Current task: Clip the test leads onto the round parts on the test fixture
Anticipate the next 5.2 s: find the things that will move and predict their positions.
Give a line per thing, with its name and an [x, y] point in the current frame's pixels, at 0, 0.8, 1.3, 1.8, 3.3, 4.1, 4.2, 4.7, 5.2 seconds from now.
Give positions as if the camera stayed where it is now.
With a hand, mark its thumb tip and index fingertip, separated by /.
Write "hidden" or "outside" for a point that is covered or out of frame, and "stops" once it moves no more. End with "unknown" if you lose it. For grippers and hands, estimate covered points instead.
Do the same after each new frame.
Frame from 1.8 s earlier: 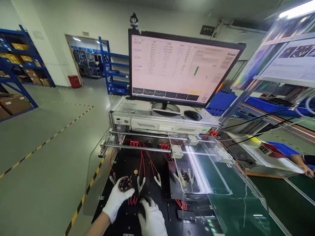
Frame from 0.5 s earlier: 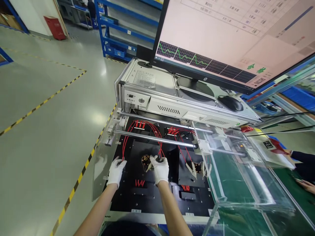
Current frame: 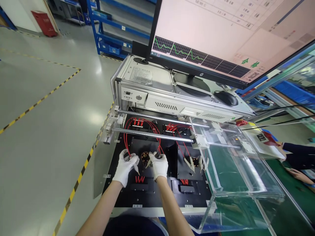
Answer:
white test clip with red leads: [135, 167] [136, 163] [130, 159] stops
white test clip with red leads: hidden hidden hidden [163, 160] [151, 164] [154, 163] [153, 163] [150, 163] [154, 162]
left hand: [137, 155]/[128, 151] [137, 152]/[131, 150] [152, 154]/[150, 147] [149, 151]/[146, 147] [151, 151]/[147, 148] [151, 151]/[147, 148] [151, 151]/[147, 148] [149, 150]/[147, 147] [147, 151]/[147, 147]
right hand: [150, 152]/[155, 156] [150, 152]/[155, 157] [149, 154]/[151, 156] [160, 162]/[160, 158] [150, 151]/[156, 156] [152, 155]/[154, 158] [153, 153]/[155, 157] stops

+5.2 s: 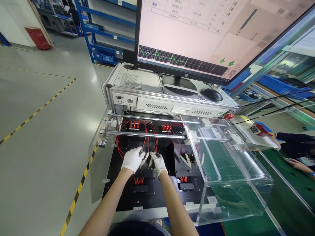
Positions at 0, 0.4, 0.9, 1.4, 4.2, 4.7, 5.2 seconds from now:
clear acrylic sliding cover: [224, 164] [224, 164] [214, 176] [190, 198] hidden [209, 191] [164, 184]
left hand: [143, 152]/[143, 148] [142, 156]/[144, 153] [183, 182]/[178, 172] [228, 193]/[225, 174] unknown
right hand: [149, 152]/[153, 153] [158, 172]/[160, 168] [266, 182]/[255, 184] [215, 214]/[205, 214] [254, 211]/[260, 204] unknown

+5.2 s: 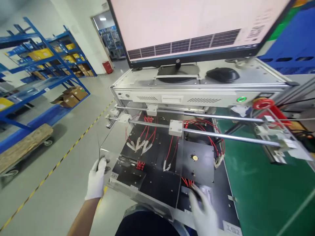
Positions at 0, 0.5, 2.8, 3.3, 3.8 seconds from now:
clear acrylic sliding cover: [140, 164] [162, 161] stops
white test clip with red leads: [147, 147] hidden [144, 143] stops
left hand: [105, 158]/[105, 156] [121, 149]/[122, 149] [142, 150]/[143, 148] [143, 152]/[143, 147] [144, 154]/[144, 146]
right hand: [179, 180]/[177, 174] [141, 149]/[135, 141] [150, 140]/[144, 145] unknown

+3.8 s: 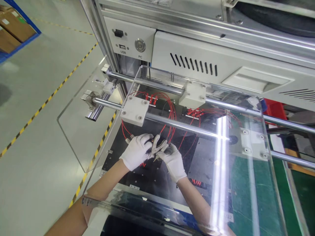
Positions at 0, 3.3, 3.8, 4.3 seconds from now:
clear acrylic sliding cover: [178, 167] [178, 167] [114, 173] [116, 228]
white test clip with red leads: [149, 148] hidden hidden [157, 155]
white test clip with red leads: [157, 147] hidden [161, 153] [161, 153]

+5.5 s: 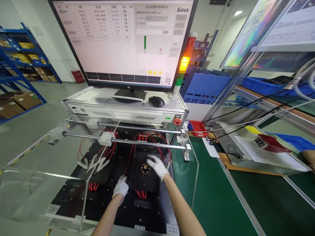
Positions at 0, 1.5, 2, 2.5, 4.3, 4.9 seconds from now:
white test clip with red leads: [122, 180] [136, 172] [143, 172] hidden hidden hidden
white test clip with red leads: hidden [162, 169] [152, 166] [150, 168] stops
white test clip with red leads: hidden hidden hidden hidden [165, 166] [156, 174]
left hand: [124, 184]/[127, 177] [135, 163]/[130, 159] [144, 174]/[148, 176] [144, 174]/[145, 177] [144, 174]/[144, 176] [148, 175]/[145, 174]
right hand: [149, 160]/[148, 155] [156, 168]/[159, 168] [152, 153]/[159, 158] [151, 156]/[157, 162] [161, 167]/[163, 168] [158, 162]/[161, 165]

